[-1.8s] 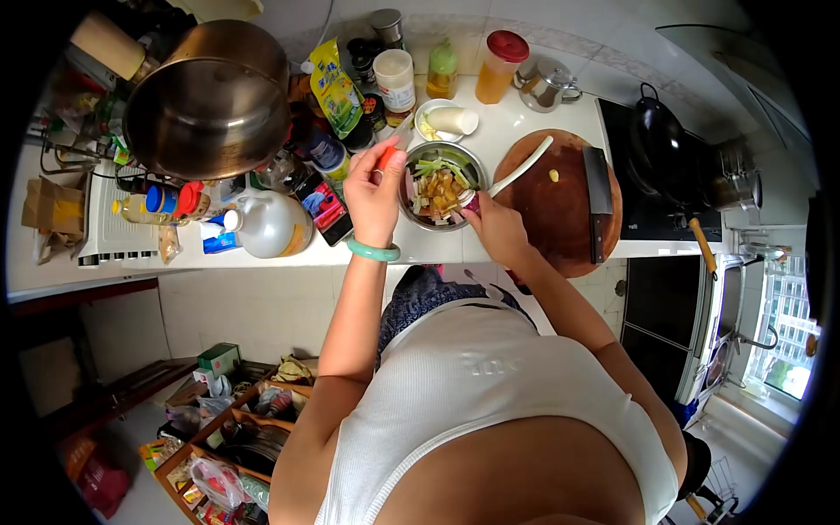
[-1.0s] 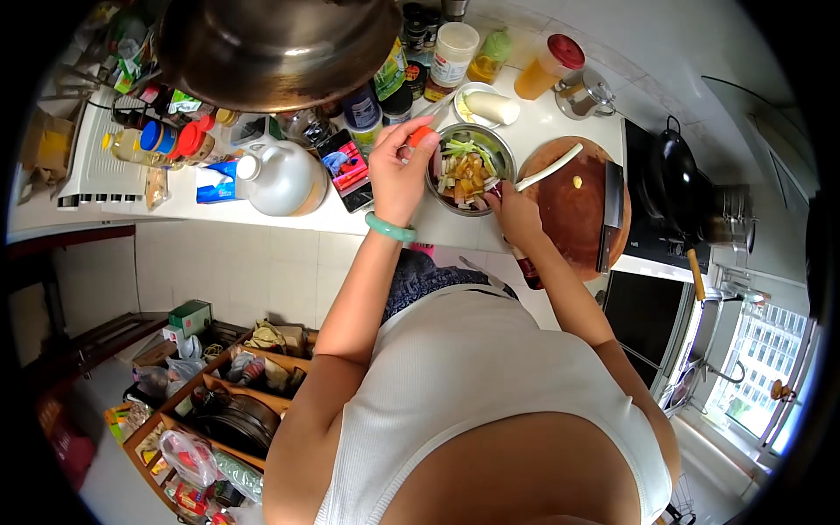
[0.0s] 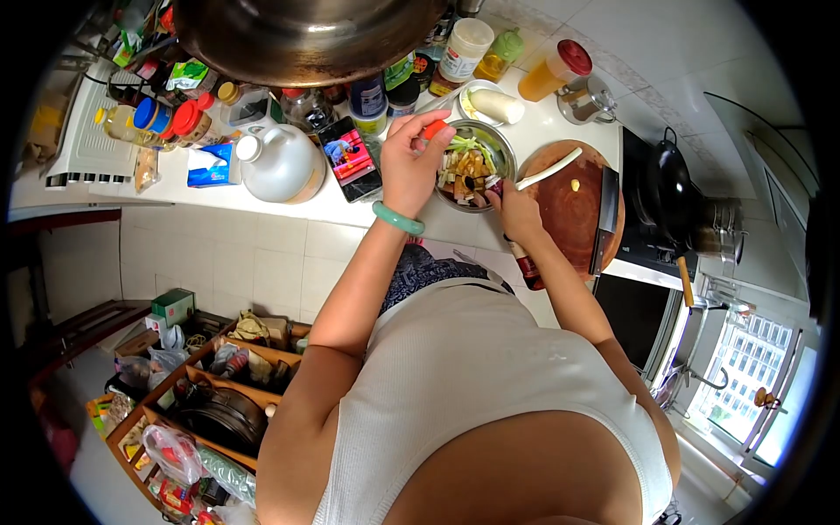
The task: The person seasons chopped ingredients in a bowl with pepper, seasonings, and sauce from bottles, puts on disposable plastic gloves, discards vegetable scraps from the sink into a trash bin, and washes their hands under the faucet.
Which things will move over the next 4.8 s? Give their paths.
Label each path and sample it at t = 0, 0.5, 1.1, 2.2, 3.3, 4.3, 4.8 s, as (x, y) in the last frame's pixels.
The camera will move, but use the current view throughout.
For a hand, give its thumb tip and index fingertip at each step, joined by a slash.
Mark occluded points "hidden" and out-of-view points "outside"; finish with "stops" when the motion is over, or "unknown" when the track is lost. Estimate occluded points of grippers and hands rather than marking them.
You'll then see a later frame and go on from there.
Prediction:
dark sauce bottle with red label: (518, 248) (517, 245) (582, 242) (658, 495) outside hidden hidden
orange-red bottle cap: (433, 129) (460, 133) (583, 199) (688, 479) hidden hidden hidden
left hand: (448, 133)/(445, 115) (468, 142)/(467, 122) (582, 215)/(589, 190) (691, 478)/(687, 477) (684, 370)/(693, 360) (659, 355)/(663, 351) (567, 339)/(573, 331)
right hand: (488, 193)/(505, 193) (495, 190)/(509, 186) (565, 218)/(580, 208) (680, 486)/(680, 470) unknown

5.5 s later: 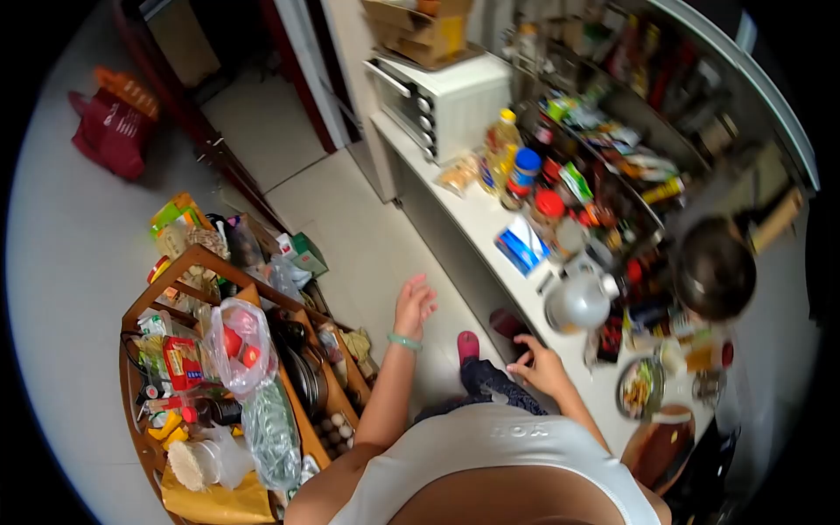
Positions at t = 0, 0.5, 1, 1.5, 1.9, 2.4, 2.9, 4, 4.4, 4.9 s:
left hand: (423, 284)/(423, 274) (280, 205)/(305, 182) (238, 113)/(256, 100) (249, 109)/(250, 107) (235, 106)/(235, 104) (237, 86)/(238, 85) (271, 59)/(273, 59) (321, 83)/(321, 83) (316, 84)/(319, 85) (305, 71)/(305, 72)
right hand: (509, 369)/(519, 345) (409, 223)/(406, 216) (316, 137)/(315, 134) (293, 98)/(295, 98) (268, 94)/(271, 95) (260, 80)/(263, 80) (278, 61)/(282, 61) (327, 89)/(328, 89) (327, 88)/(323, 89) (315, 82)/(313, 88)

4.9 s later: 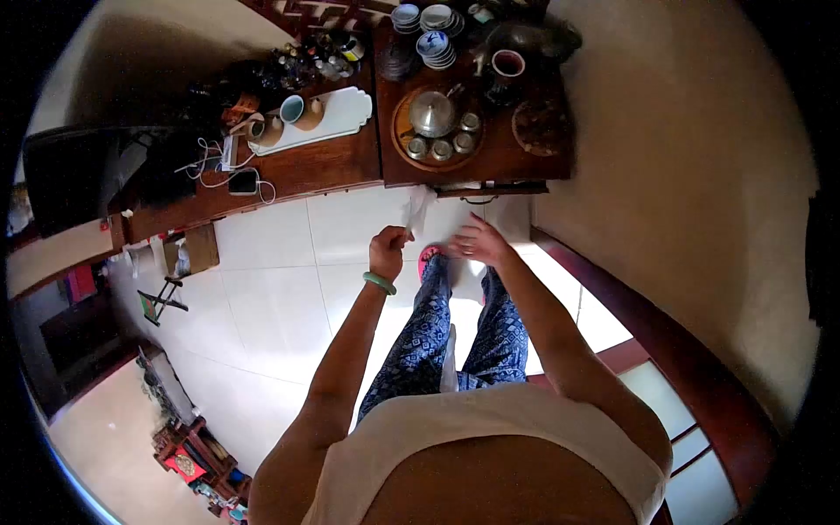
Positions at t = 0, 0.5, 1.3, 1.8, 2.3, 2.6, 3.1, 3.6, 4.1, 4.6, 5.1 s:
clear disposable glove: (417, 210) (459, 274) (687, 474) (765, 428) hidden hidden hidden hidden hidden hidden hidden
left hand: (404, 235)/(410, 237) (440, 281)/(449, 267) (707, 452)/(705, 449) (768, 427)/(774, 408) unknown
right hand: (472, 213)/(459, 226) (466, 260)/(465, 237) (688, 481)/(693, 468) (765, 436)/(772, 421) unknown

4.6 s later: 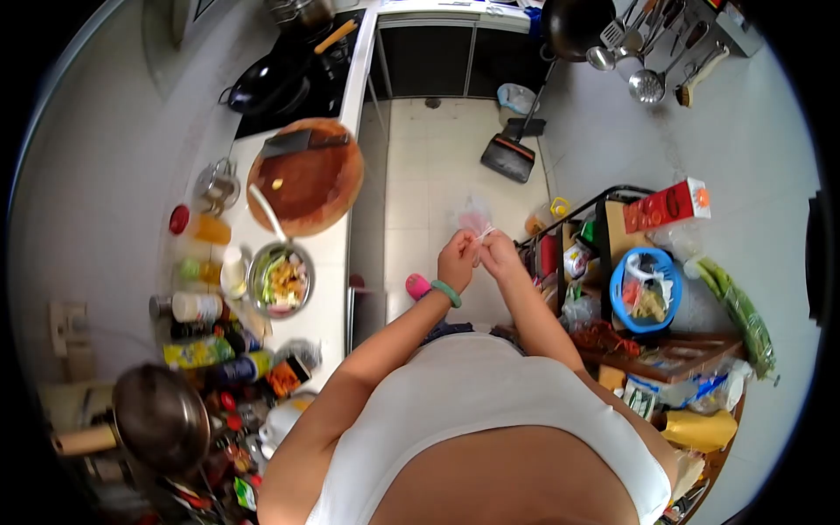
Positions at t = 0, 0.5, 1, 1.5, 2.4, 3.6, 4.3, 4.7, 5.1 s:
clear disposable glove: (474, 220) (447, 139) (437, 78) (441, 54) (465, 1) outside outside outside outside
left hand: (478, 244)/(478, 244) (461, 155)/(458, 157) (454, 98)/(450, 98) (460, 71)/(457, 72) (488, 24)/(483, 20) outside outside (445, 6)/outside (441, 18)/(446, 12)
right hand: (476, 231)/(470, 224) (458, 151)/(446, 149) (447, 68)/(428, 76) (449, 43)/(436, 43) outside outside outside outside outside

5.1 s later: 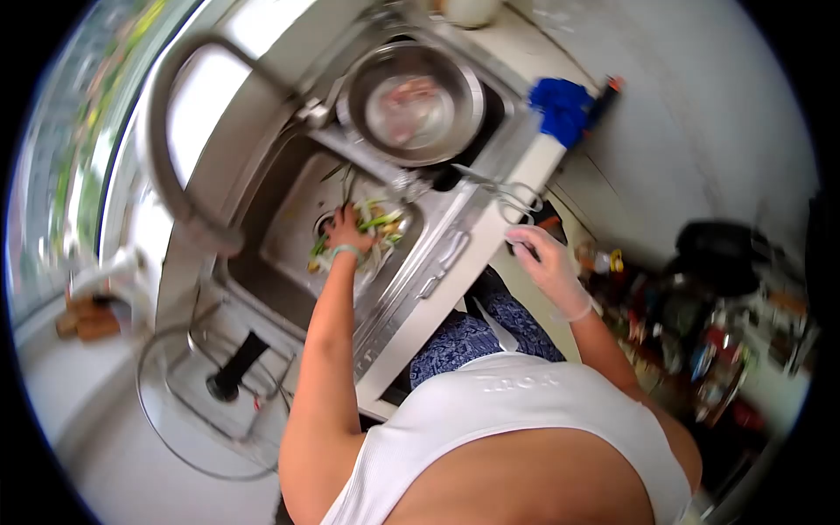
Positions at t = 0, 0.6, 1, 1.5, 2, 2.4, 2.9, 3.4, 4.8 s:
clear disposable glove: (550, 269) (586, 306) (608, 290) (615, 297) (626, 308) (627, 323) (595, 305) (590, 306) (605, 313)
bunch of green vegetable scraps: (365, 230) (379, 229) (359, 224) (296, 238) (506, 141) (595, 166) (517, 176) stops
left hand: (378, 240)/(348, 201) (383, 248)/(378, 220) (355, 243)/(351, 221) (299, 265)/(282, 245) (527, 180)/(519, 152) (605, 182)/(604, 168) (514, 177)/(513, 166) (520, 182)/(519, 168) (515, 212)/(512, 212)
right hand: (521, 248)/(516, 236) (573, 279)/(571, 271) (593, 270)/(590, 263) (602, 279)/(599, 271) (615, 290)/(614, 283) (617, 303)/(614, 299) (585, 291)/(584, 287) (580, 292)/(579, 288) (594, 298)/(592, 293)

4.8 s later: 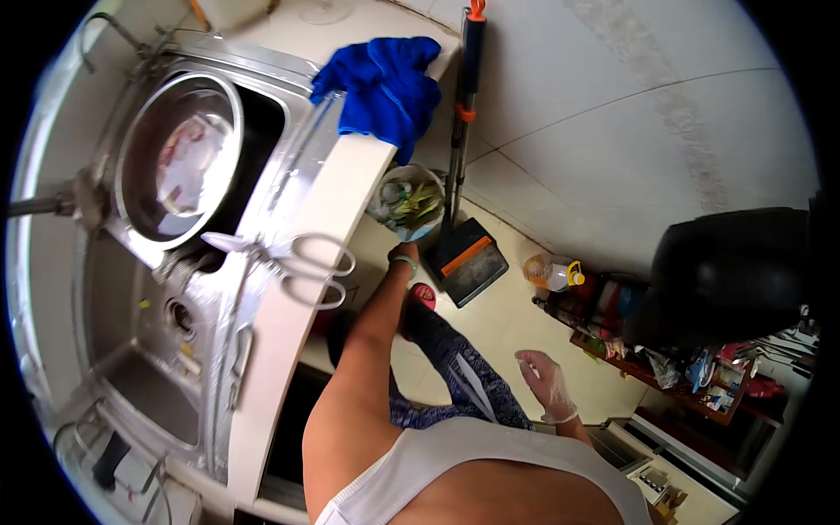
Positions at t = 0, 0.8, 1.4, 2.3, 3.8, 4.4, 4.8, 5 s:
clear disposable glove: (546, 385) (376, 445) (350, 469) (385, 477) (587, 398) (539, 365) (537, 372) (539, 382)
clear plastic wrap with peelings: (198, 339) (198, 339) (198, 313) (198, 325) (529, 190) (403, 196) stops
left hand: (412, 250)/(410, 250) (182, 349)/(159, 355) (226, 318)/(194, 295) (232, 311)/(232, 286) (479, 206)/(485, 176) (421, 199)/(421, 191) (422, 209)/(433, 190) (431, 237)/(439, 212)
right hand: (524, 364)/(521, 357) (322, 421)/(309, 400) (301, 432)/(293, 409) (337, 445)/(329, 426) (563, 378)/(559, 369) (521, 350)/(520, 343) (519, 356)/(517, 350) (514, 364)/(510, 355)

